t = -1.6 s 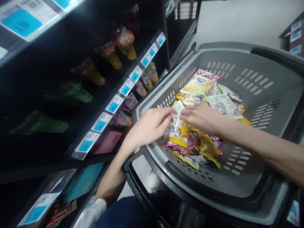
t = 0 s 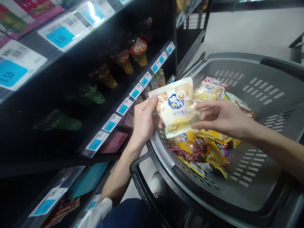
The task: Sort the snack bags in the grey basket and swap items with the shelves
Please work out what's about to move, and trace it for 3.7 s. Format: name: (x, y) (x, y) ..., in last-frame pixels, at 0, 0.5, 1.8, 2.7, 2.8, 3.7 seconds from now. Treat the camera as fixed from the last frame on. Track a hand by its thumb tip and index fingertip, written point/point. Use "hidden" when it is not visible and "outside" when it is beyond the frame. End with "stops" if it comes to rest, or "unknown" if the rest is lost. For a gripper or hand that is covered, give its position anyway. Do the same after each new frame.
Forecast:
white and cream snack bag: (176, 106) (176, 111) (169, 91) (172, 97) (173, 97) (176, 98)
left hand: (159, 93)/(163, 108) (159, 94)/(162, 107) (163, 96)/(169, 89) (165, 97)/(168, 91) (165, 98)/(169, 91) (169, 102)/(172, 93)
right hand: (190, 128)/(189, 116) (188, 136)/(204, 130) (183, 140)/(175, 123) (187, 139)/(180, 142) (188, 139)/(181, 143) (186, 135)/(173, 129)

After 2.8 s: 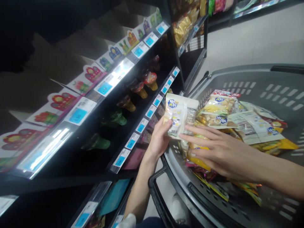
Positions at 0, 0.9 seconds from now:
right hand: (201, 154)/(196, 159) (198, 150)/(185, 144)

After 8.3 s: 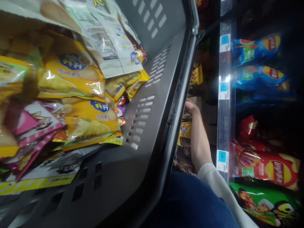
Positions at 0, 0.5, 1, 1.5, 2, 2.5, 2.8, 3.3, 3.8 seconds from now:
white and cream snack bag: (107, 39) (107, 39) (107, 39) (107, 39) (96, 39) (89, 25) (84, 15) hidden hidden
right hand: (178, 99)/(177, 102) (180, 98)/(180, 101) (199, 71)/(195, 79) (136, 84)/(98, 35) (142, 94)/(125, 91) unknown

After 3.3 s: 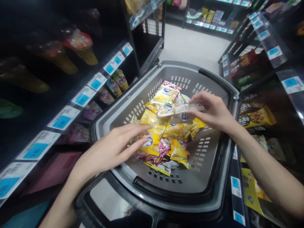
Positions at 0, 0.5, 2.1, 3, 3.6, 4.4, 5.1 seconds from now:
white and cream snack bag: (184, 110) (154, 126) (157, 120) (153, 125) (146, 104) (149, 114) (148, 113)
left hand: (147, 140)/(152, 129) (145, 145)/(138, 109) (146, 146)/(142, 108) (137, 136)/(141, 115) (129, 122)/(131, 111) (132, 125)/(128, 138) (131, 125)/(127, 139)
right hand: (186, 111)/(188, 105) (156, 102)/(165, 117) (156, 99)/(159, 110) (161, 107)/(160, 107) (161, 105)/(161, 109) (158, 100)/(162, 105) (158, 100)/(161, 105)

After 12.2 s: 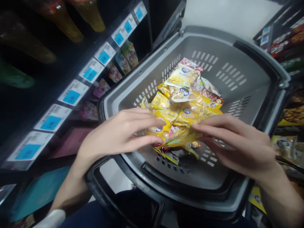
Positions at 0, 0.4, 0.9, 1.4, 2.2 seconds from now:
yellow snack bag: (183, 136) (190, 128) (195, 112) (173, 132) (171, 137)
left hand: (162, 143)/(165, 129) (162, 154)/(173, 123) (153, 127)/(159, 88) (144, 111)/(145, 92) (156, 136)/(161, 105)
right hand: (202, 136)/(191, 129) (206, 138)/(213, 119) (221, 117)/(228, 115) (196, 151)/(199, 152) (199, 143)/(201, 151)

